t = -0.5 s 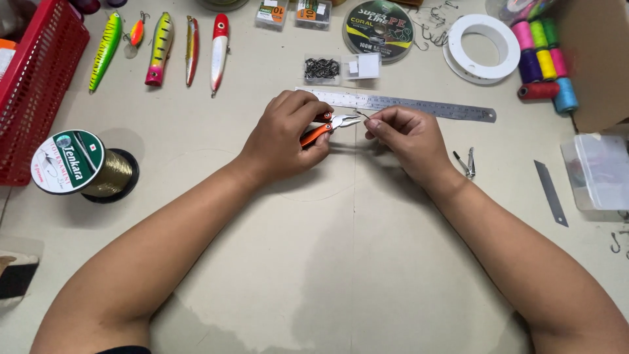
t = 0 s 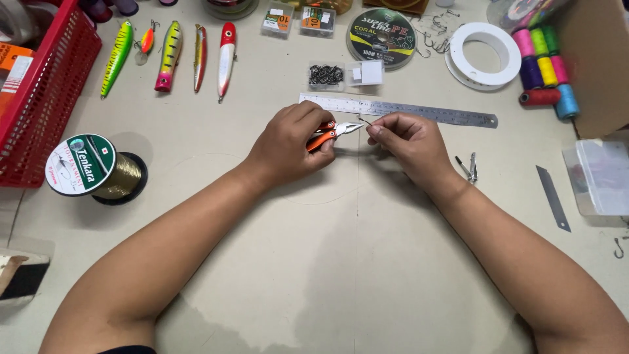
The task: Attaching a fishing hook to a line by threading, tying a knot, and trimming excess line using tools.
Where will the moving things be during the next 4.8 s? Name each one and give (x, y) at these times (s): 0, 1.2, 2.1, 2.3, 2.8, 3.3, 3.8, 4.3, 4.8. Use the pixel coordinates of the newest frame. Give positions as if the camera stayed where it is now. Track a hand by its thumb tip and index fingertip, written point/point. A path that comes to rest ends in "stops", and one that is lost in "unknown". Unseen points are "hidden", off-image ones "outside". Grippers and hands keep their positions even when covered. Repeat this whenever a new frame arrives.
thin clear fishing line: (329, 201) hidden (343, 191) (342, 193) (343, 193) (342, 193) (342, 193) (339, 188) (338, 157)
right hand: (373, 131)/(369, 130) (373, 130)/(368, 131) (369, 136)/(365, 139) (369, 135)/(365, 136) (370, 136)/(366, 137) (370, 137)/(366, 138) (369, 137)/(365, 136) (383, 141)/(380, 151) (380, 125)/(372, 127)

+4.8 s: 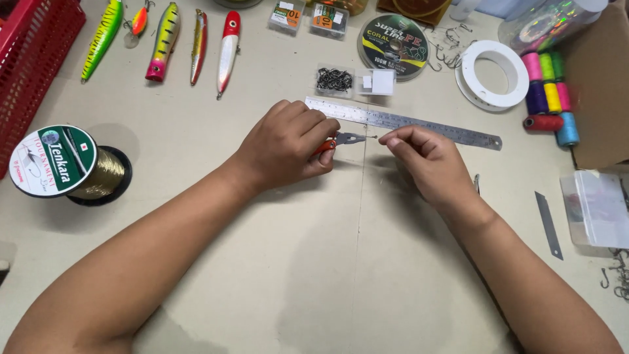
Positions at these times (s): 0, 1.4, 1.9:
small dark fishing hook: (371, 137) (365, 149) (365, 148)
right hand: (391, 140)/(382, 141) (380, 150)/(387, 172) (379, 148)/(386, 172)

